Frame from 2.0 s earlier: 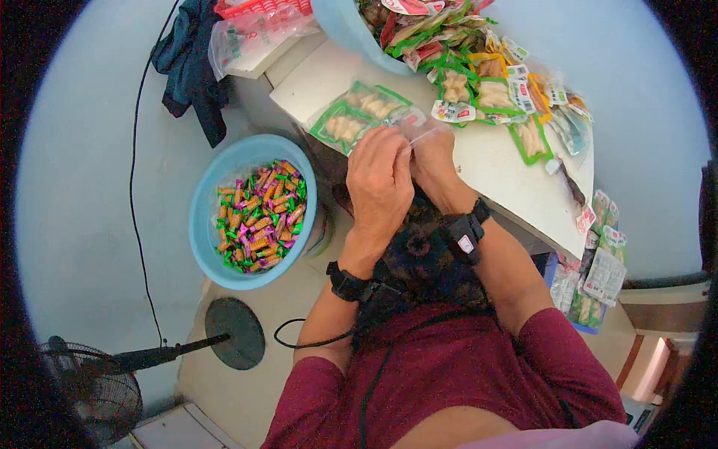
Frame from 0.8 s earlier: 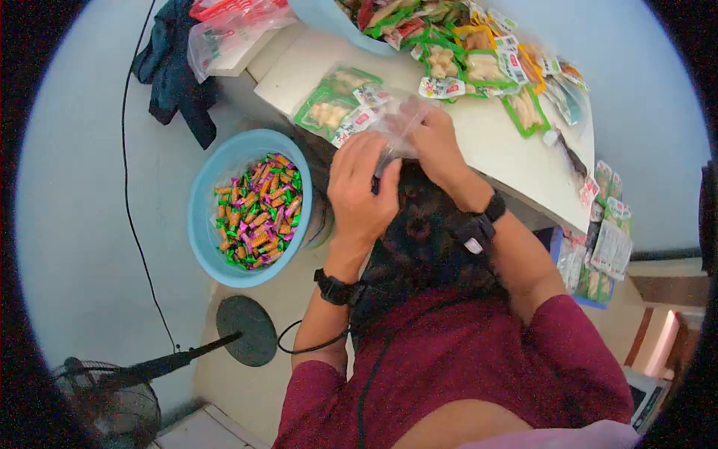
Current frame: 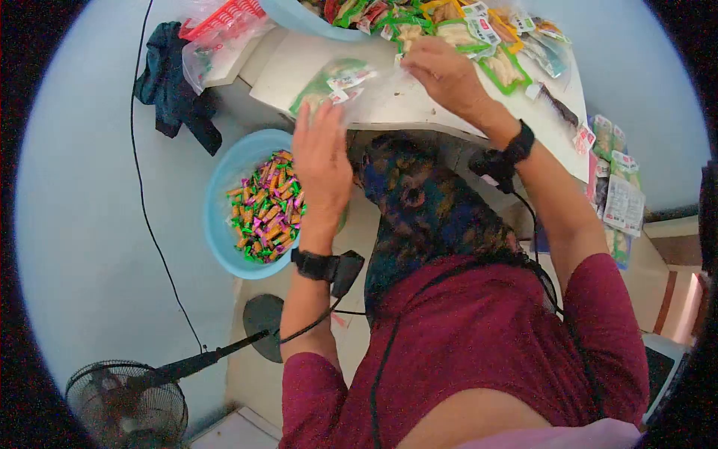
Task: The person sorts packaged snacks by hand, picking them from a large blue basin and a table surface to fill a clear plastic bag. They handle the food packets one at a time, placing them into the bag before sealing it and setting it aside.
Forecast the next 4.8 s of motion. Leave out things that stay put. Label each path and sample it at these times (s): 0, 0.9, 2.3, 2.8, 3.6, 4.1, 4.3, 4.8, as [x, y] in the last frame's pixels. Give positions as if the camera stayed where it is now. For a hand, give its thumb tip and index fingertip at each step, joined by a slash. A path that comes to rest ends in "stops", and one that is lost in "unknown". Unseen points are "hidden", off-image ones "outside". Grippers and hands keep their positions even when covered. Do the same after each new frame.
clear zip bag filled with green snack packets: [342, 88] [472, 230] [471, 242] [472, 245] [471, 252] [466, 238] [477, 239] [492, 242]
left hand: [340, 130]/[340, 106] [395, 225]/[396, 214] [456, 207]/[448, 203] [459, 216]/[454, 211] [465, 220]/[457, 216] [379, 245]/[371, 241] [385, 238]/[377, 225] [454, 224]/[446, 228]
right hand: [410, 68]/[411, 64] [513, 164]/[505, 171] [481, 187]/[482, 183] [481, 191]/[482, 189] [480, 199]/[481, 197] [487, 197]/[484, 188] [488, 195]/[485, 187] [493, 231]/[478, 206]

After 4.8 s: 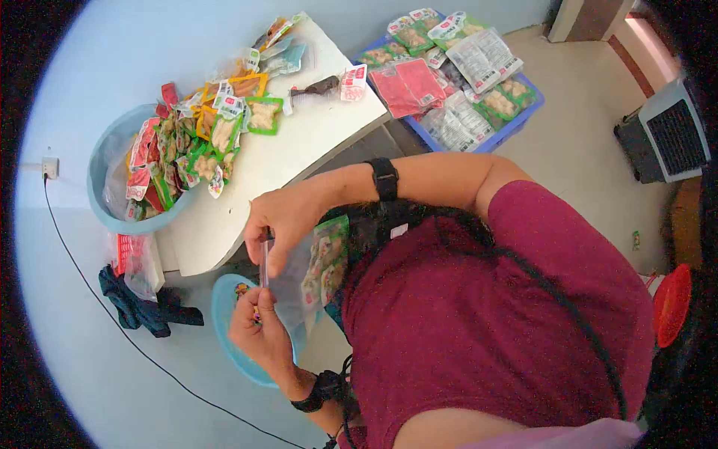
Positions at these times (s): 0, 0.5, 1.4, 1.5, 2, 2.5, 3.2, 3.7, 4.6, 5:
clear zip bag filled with green snack packets: [309, 269] [299, 273] [331, 278] [331, 277] [312, 88] [429, 52] [432, 58] [429, 65] [398, 90] [398, 90]
left hand: [263, 290]/[265, 294] [261, 262]/[268, 266] [317, 256]/[323, 255] [317, 257]/[323, 257] [279, 275]/[294, 273] [276, 276]/[292, 274] [289, 273]/[302, 271] [293, 272]/[305, 269] [289, 278]/[301, 274] [291, 284]/[302, 281]
right hand: [280, 275]/[270, 265] [339, 268]/[324, 263] [338, 268]/[322, 256] [338, 269]/[328, 254] [355, 45]/[349, 63] [447, 71]/[445, 66] [448, 68]/[452, 47] [442, 85]/[429, 59] outside [435, 18]/[432, 10]

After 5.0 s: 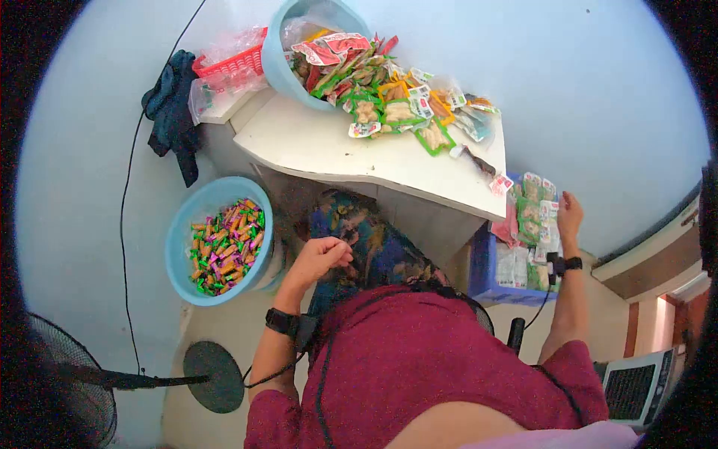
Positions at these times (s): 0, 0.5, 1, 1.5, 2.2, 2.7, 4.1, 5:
clear zip bag with red seal line: hidden hidden hidden [449, 93] [425, 51] [322, 165] [325, 233] [315, 210]
left hand: [345, 245]/[349, 252] [343, 245]/[348, 252] [346, 221]/[350, 229] [348, 228]/[354, 235] [358, 216]/[362, 220] [290, 177]/[272, 171] [277, 222]/[276, 223] [282, 226]/[288, 226]
right hand: [562, 197]/[565, 192] [518, 99]/[519, 88] [471, 76]/[470, 69] [451, 88]/[457, 85] [457, 28]/[449, 36] [370, 119]/[341, 131] [384, 164]/[378, 173] [388, 146]/[385, 159]

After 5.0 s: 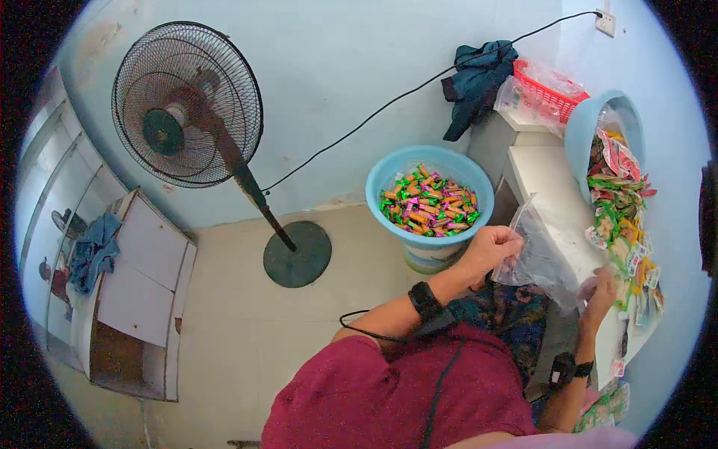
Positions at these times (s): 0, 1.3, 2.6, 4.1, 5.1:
clear zip bag with red seal line: [538, 256] [546, 258] [546, 256] [574, 258] [573, 268]
left hand: [521, 243]/[521, 247] [521, 244]/[520, 242] [535, 231]/[536, 225] [554, 232]/[559, 225] [556, 250]/[565, 246]
right hand: [605, 267]/[595, 273] [607, 264]/[608, 268] [551, 283]/[550, 279] [586, 271]/[608, 258] [587, 275]/[594, 275]

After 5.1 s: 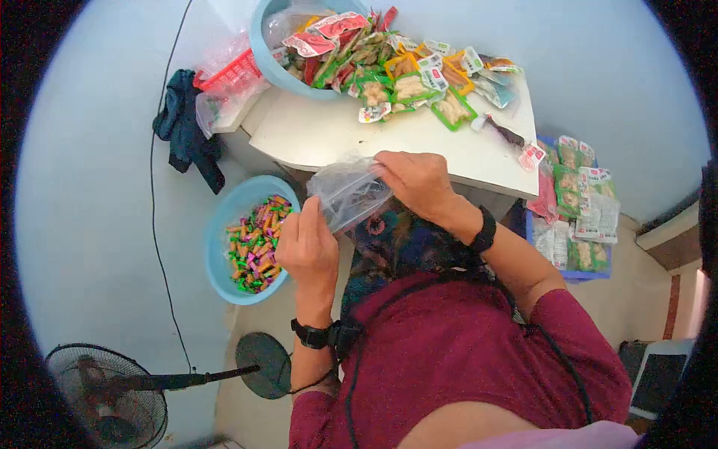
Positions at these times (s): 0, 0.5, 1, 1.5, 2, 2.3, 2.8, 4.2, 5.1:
clear zip bag with red seal line: [350, 193] [336, 208] [345, 207] [298, 144] [341, 135] [339, 138] [339, 141] [322, 136] [318, 134]
green packet of pale snack strips: [452, 109] [452, 109] [452, 109] [452, 109] [448, 109] [448, 113] [462, 131] [391, 130] [324, 143]
left hand: [315, 207]/[314, 196] [318, 219]/[313, 207] [330, 220]/[331, 214] [259, 159]/[254, 152] [365, 137]/[363, 139] [363, 144]/[361, 143] [364, 143]/[361, 143] [358, 131]/[354, 127] [342, 135]/[337, 131]
right hand: [375, 173]/[382, 165] [365, 202]/[386, 197] [369, 190]/[389, 184] [456, 107]/[461, 98] [453, 106]/[450, 74] [447, 101]/[458, 95] [467, 140]/[471, 125] [403, 128]/[399, 120] [355, 136]/[353, 135]

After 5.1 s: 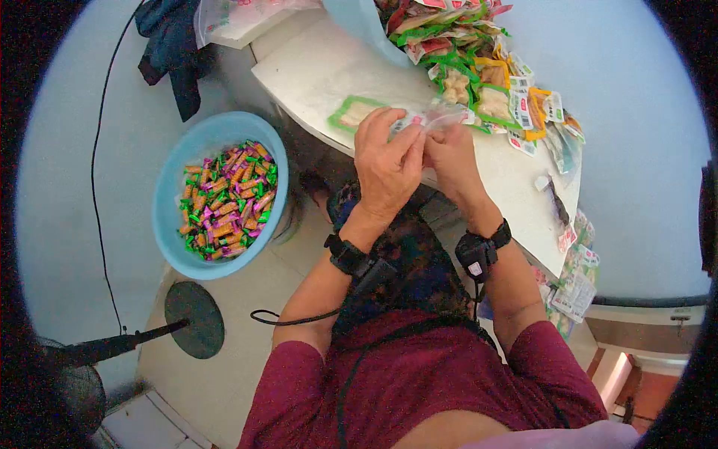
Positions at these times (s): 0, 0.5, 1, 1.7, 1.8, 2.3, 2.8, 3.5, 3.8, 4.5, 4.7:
clear zip bag with red seal line: [376, 110] [383, 111] [393, 109] [410, 114] [410, 116] [408, 119] [392, 123] [377, 111] [376, 108] [383, 111] [383, 111]
green packet of pale snack strips: [365, 117] [350, 120] [346, 118] stops
green packet of pale snack strips: [501, 106] [501, 106] [501, 106] [501, 106] [502, 109] [538, 164] [488, 173] [399, 109] [382, 101] stops
left hand: [419, 134]/[416, 125] [425, 134]/[427, 124] [422, 133]/[423, 125] [435, 150]/[438, 134] [435, 150]/[439, 137] [436, 148]/[436, 141] [438, 147]/[437, 143] [431, 147]/[431, 136] [428, 148]/[428, 137] [424, 146]/[422, 140] [427, 151]/[426, 142]
right hand: [421, 134]/[417, 130] [410, 133]/[408, 131] [413, 158]/[407, 156] [514, 112]/[524, 114] [519, 115]/[522, 115] [550, 172]/[547, 149] [494, 186]/[497, 155] [421, 120]/[416, 116] [394, 128]/[391, 134] [492, 98]/[483, 103] [489, 14]/[489, 29]

